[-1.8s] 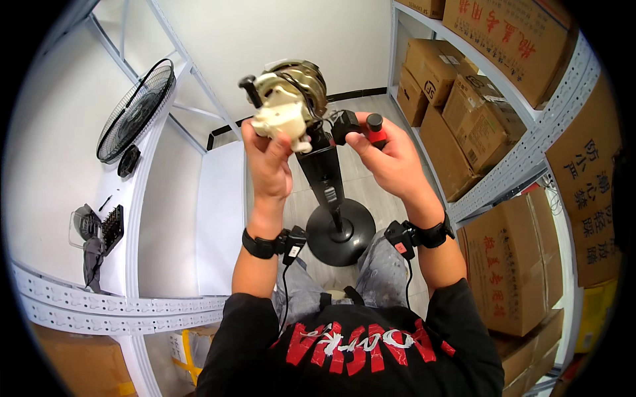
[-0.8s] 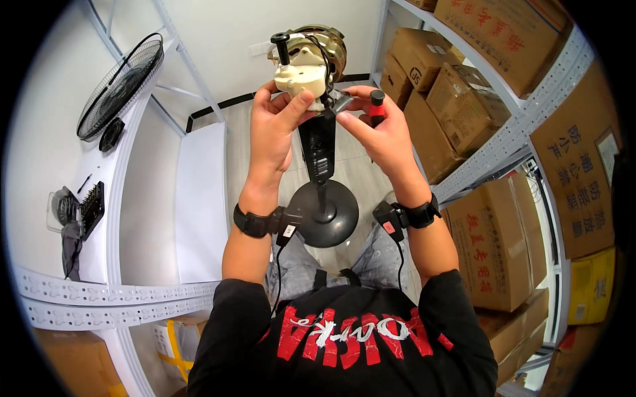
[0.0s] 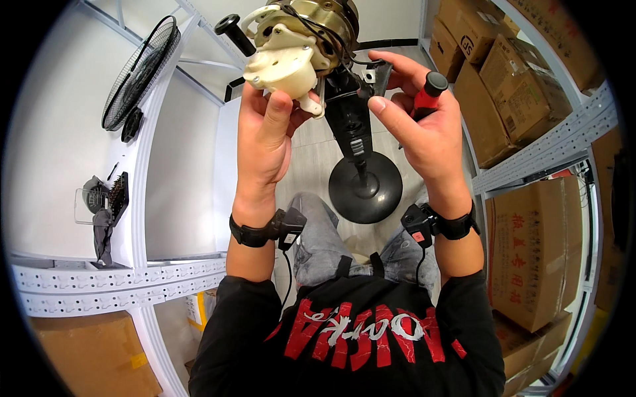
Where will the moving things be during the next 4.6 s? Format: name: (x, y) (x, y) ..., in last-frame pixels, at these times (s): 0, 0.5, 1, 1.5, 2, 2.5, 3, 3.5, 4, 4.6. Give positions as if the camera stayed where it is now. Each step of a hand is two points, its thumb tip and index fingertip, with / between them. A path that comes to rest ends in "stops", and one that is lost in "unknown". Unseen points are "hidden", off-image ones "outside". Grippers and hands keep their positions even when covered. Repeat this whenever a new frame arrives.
red and black screwdriver: (425, 101) (423, 104) (449, 103) (421, 102) (436, 106) (423, 83) (421, 85) (443, 56) (424, 59) (441, 59)
small black capacitor: (378, 77) (377, 81) (394, 74) (368, 74) (386, 59) (381, 46) (386, 51) (402, 15) (381, 19) (389, 28)
left hand: (277, 93)/(288, 64) (278, 89)/(291, 60) (270, 92)/(288, 61) (279, 92)/(288, 62) (283, 90)/(293, 57) (286, 93)/(293, 59) (284, 93)/(292, 59) (264, 105)/(282, 67) (283, 103)/(290, 64) (279, 101)/(290, 62)
right hand: (371, 103)/(374, 58) (370, 107)/(373, 61) (395, 86)/(400, 49) (368, 104)/(371, 59) (383, 86)/(402, 35) (379, 73)/(392, 30) (387, 73)/(398, 35) (400, 40)/outside (382, 47)/outside (391, 51)/(399, 15)

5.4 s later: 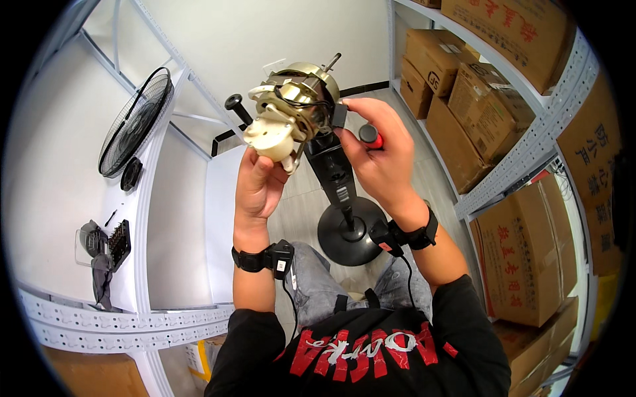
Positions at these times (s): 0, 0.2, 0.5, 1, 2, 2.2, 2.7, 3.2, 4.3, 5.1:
fan motor with cream gearbox: (288, 111) (296, 112) (300, 112) (300, 110) (307, 110) (306, 109) (307, 108) (306, 109) (309, 109) (306, 116)
red and black screwdriver: (373, 139) (377, 151) (380, 153) (382, 144) (391, 137) (392, 131) (387, 136) (391, 130) (381, 138) (375, 149)
small black capacitor: (339, 115) (340, 125) (345, 124) (352, 118) (359, 115) (361, 114) (359, 112) (358, 113) (356, 122) (355, 129)
left hand: (257, 158)/(276, 125) (279, 162)/(284, 123) (295, 159)/(286, 125) (306, 154)/(292, 128) (315, 161)/(292, 122) (310, 158)/(278, 109) (313, 158)/(280, 114) (317, 159)/(282, 116) (324, 158)/(285, 116) (314, 170)/(282, 121)
right hand: (342, 128)/(350, 102) (345, 143)/(352, 115) (347, 140)/(357, 112) (348, 137)/(363, 112) (351, 134)/(366, 112) (354, 131)/(367, 110) (351, 127)/(363, 103) (352, 127)/(364, 108) (350, 136)/(371, 126) (348, 139)/(365, 125)

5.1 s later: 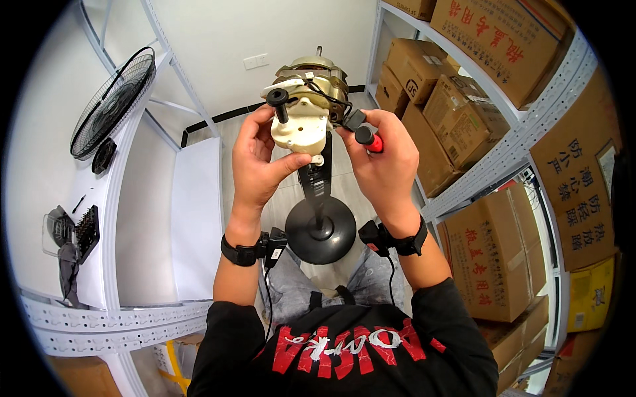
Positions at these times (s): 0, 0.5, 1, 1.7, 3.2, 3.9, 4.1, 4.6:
fan motor with cream gearbox: (306, 103) (307, 105) (313, 107) (310, 103) (311, 86) (301, 94) (298, 96) (301, 101)
red and black screwdriver: (372, 141) (369, 143) (389, 132) (376, 139) (378, 121) (381, 122) (393, 137) (320, 236)
small black capacitor: (354, 120) (355, 120) (363, 113) (355, 117) (351, 106) (352, 108) (351, 120) (361, 126)
left hand: (310, 157)/(279, 106) (314, 159)/(280, 106) (317, 160)/(282, 109) (318, 159)/(281, 109) (307, 127)/(274, 88) (282, 154)/(267, 103) (274, 162)/(257, 111) (219, 206)/(215, 200)
right hand: (345, 130)/(365, 117) (345, 127)/(363, 116) (354, 127)/(366, 112) (348, 129)/(361, 113) (343, 121)/(359, 98) (348, 123)/(356, 96) (360, 136)/(367, 111) (318, 250)/(313, 239)

